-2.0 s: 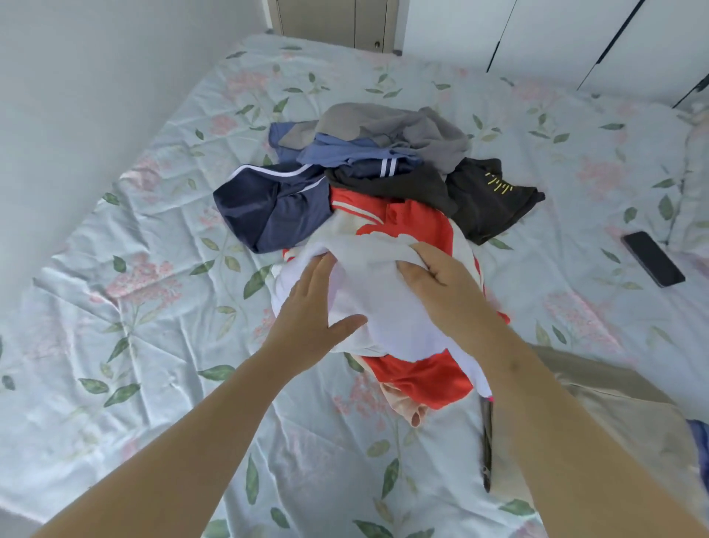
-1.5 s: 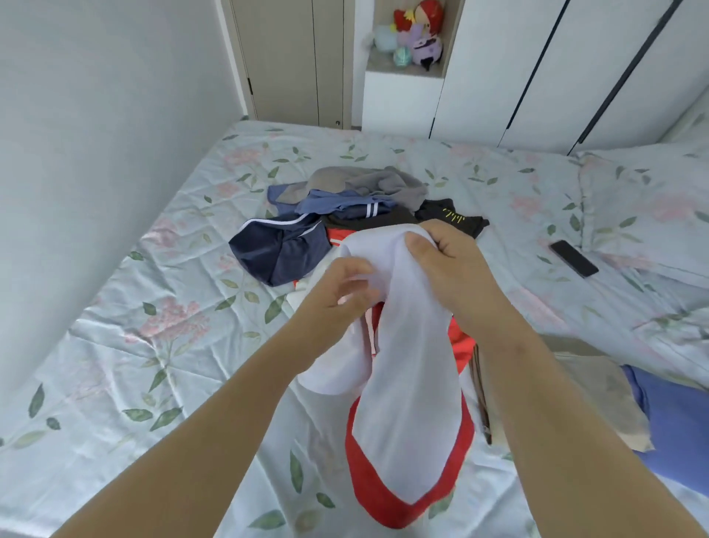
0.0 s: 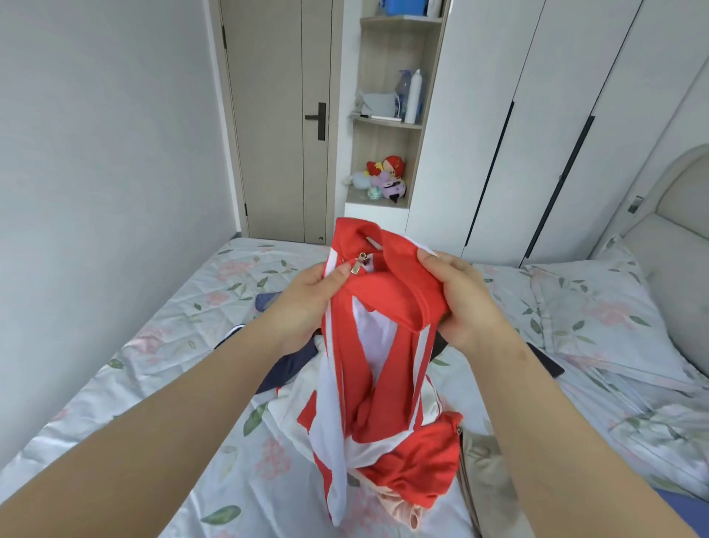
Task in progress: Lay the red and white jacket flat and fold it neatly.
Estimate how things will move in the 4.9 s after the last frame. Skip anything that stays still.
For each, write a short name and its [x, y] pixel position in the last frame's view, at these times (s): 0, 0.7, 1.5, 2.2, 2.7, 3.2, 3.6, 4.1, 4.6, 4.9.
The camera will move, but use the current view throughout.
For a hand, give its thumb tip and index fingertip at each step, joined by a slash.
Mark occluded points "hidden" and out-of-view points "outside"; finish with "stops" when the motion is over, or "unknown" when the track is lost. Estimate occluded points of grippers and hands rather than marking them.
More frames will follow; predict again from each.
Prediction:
red and white jacket: [377, 349] [339, 322] outside outside outside outside [167, 417] [195, 449] [197, 457] [183, 442]
left hand: [349, 266]/[365, 272] [280, 160]/[304, 173] [237, 349]/[248, 375] [36, 407]/[38, 404] outside [15, 426]/outside [144, 305]/[135, 282] [139, 446]/[137, 431] [118, 474]/[117, 475] [86, 381]/[87, 377]
right hand: [415, 250]/[405, 255] [431, 182]/[397, 192] [426, 398]/[408, 423] [208, 476]/[205, 464] [22, 503]/[11, 501] [150, 450]/[153, 460] [248, 292]/[254, 293] [193, 458]/[209, 438] [182, 490]/[207, 465] [176, 491]/[207, 466]

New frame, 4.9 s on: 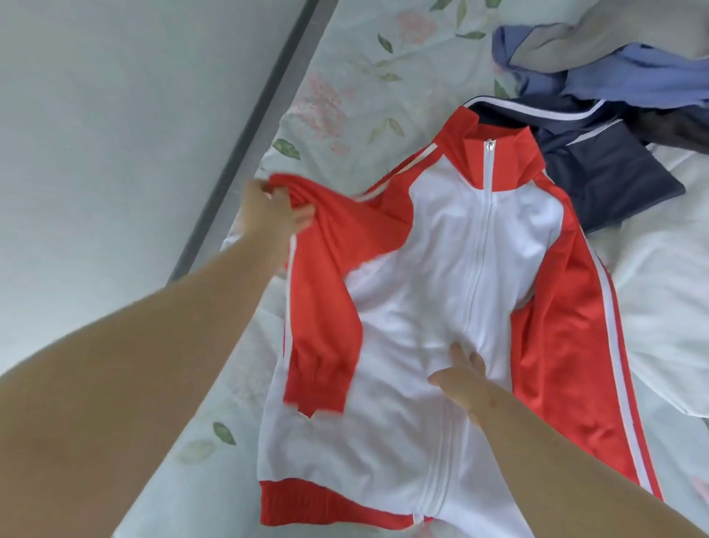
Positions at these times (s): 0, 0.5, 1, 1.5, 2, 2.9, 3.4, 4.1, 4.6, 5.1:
red and white jacket: [454, 327] [450, 329] [458, 323] [480, 325] [472, 325] [476, 312] [483, 353] [463, 370] [463, 376] [457, 348]
left hand: [276, 193]/[276, 185] [399, 318]/[403, 285] [488, 346]/[472, 310] [475, 355]/[468, 318] outside/[459, 452] [415, 488]/[416, 412] [373, 493]/[432, 467] outside/[423, 532] outside/[438, 510] [315, 321]/[303, 293]
right hand: [433, 375]/[455, 338] [434, 372]/[451, 342] [612, 391]/[607, 395] outside [554, 518]/[555, 509] [547, 385]/[554, 391] [613, 522]/[628, 507] outside [526, 533]/[512, 493] [407, 356]/[420, 313]

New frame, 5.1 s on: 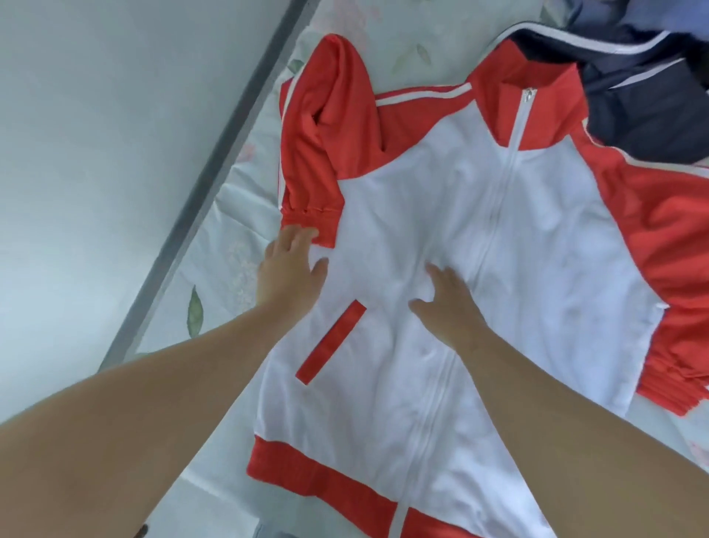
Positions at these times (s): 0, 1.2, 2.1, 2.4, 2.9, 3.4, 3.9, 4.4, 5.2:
red and white jacket: [465, 294] [459, 273] [573, 345] [651, 386] [574, 337] [505, 311] [506, 305] [620, 326] [577, 346]
left hand: [322, 255]/[311, 226] [120, 45]/[97, 21] unknown
right hand: [413, 299]/[430, 259] [403, 268]/[416, 243] [544, 293]/[545, 310] [701, 393]/[663, 392] outside outside outside outside outside

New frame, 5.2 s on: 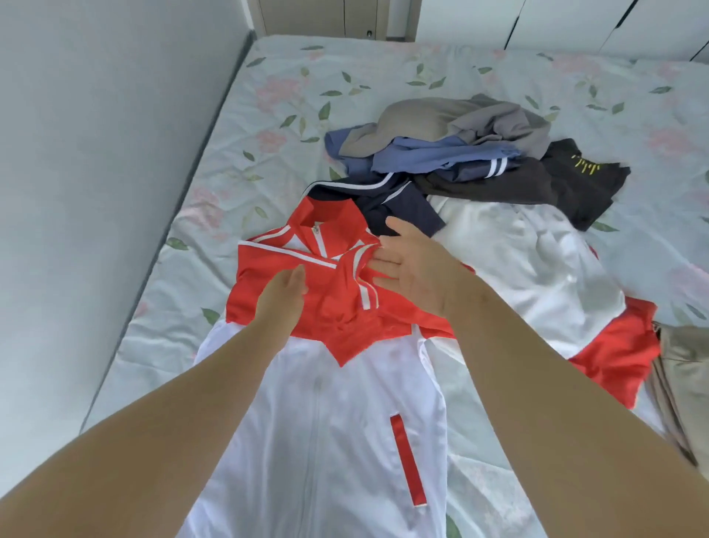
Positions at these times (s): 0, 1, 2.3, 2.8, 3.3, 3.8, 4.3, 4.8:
red and white jacket: [319, 383] [318, 371] [311, 345] [321, 348] [321, 338] [330, 331] [332, 336] [322, 346]
left hand: [299, 264]/[310, 281] [274, 312]/[272, 319] [199, 231]/[199, 227] [267, 281]/[264, 265] [283, 261]/[290, 242] [309, 251]/[305, 233] [304, 249]/[305, 232] [309, 408]/[313, 385]
right hand: [378, 239]/[379, 220] [392, 346]/[393, 331] [351, 310]/[353, 283] [346, 325]/[351, 299] [354, 251]/[349, 239] [359, 232]/[364, 232] [366, 237]/[371, 233] [345, 399]/[342, 374]

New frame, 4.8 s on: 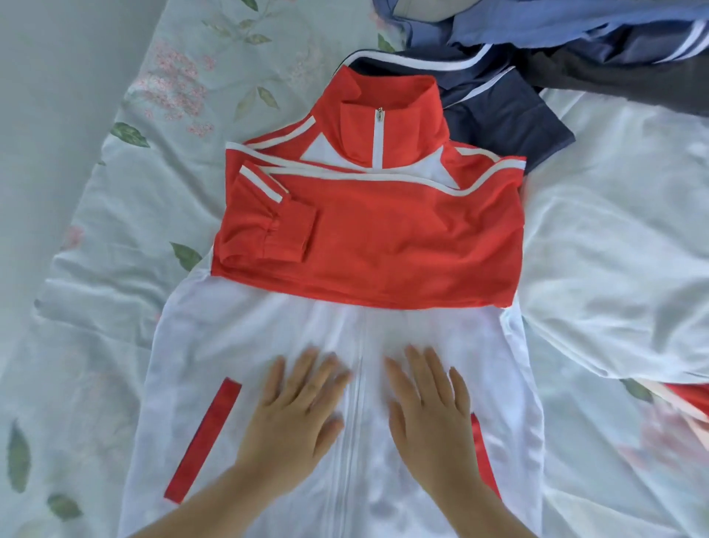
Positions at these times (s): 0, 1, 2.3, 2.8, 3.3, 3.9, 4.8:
red and white jacket: [360, 316] [355, 366] [347, 490] [364, 314] [372, 270] [365, 340] [377, 398]
left hand: [339, 409]/[344, 371] outside unknown
right hand: [396, 401]/[391, 361] outside outside [499, 210]/[496, 187] [365, 411]/[374, 334] [482, 470]/[434, 448] [467, 454]/[520, 470]

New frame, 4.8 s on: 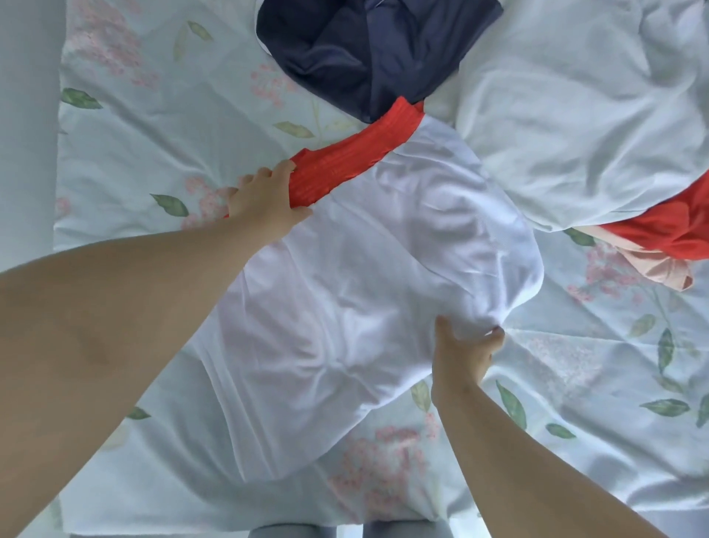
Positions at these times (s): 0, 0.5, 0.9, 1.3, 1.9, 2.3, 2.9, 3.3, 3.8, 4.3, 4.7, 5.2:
red and white jacket: [360, 288] [351, 279] [355, 288] [356, 288] [326, 333] [342, 416] [349, 405] [350, 408] [465, 501] outside outside outside
left hand: [307, 204]/[287, 168] [306, 204]/[281, 175] [310, 224]/[289, 220] [261, 212]/[274, 202] [168, 358]/[199, 338] [240, 462]/[231, 452] [249, 398]/[222, 394] [264, 403]/[249, 410] [260, 482]/[236, 467] outside outside outside
right hand: [439, 315]/[487, 322] [403, 324]/[421, 326] [398, 360]/[404, 340] [468, 313]/[453, 293] [479, 330]/[469, 328] [452, 459]/[456, 458] [436, 381]/[449, 370] [426, 369]/[433, 366] [642, 424]/[639, 427] outside outside outside

